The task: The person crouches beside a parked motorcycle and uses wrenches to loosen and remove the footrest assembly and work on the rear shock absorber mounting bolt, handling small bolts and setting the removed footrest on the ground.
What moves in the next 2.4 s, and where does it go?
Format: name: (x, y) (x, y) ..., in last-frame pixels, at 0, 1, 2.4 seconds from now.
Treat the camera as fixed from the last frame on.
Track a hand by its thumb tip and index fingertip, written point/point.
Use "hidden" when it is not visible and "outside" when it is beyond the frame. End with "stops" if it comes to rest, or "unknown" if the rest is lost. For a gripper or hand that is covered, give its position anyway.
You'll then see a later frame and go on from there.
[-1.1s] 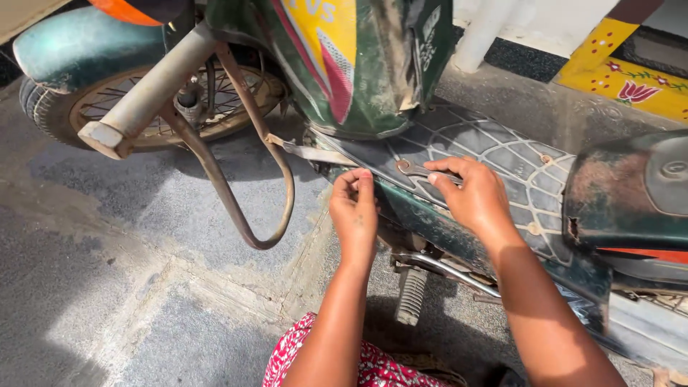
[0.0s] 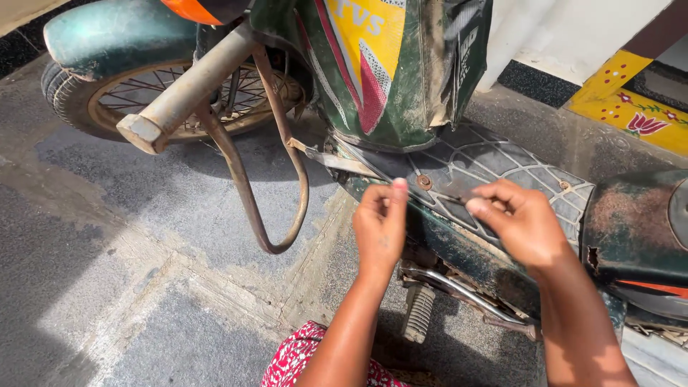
small dark open-end wrench: (454, 199) (453, 195) outside
left hand: (396, 183)/(396, 200) (448, 227)/(442, 234) outside
right hand: (465, 214)/(464, 203) (470, 202)/(464, 192) outside

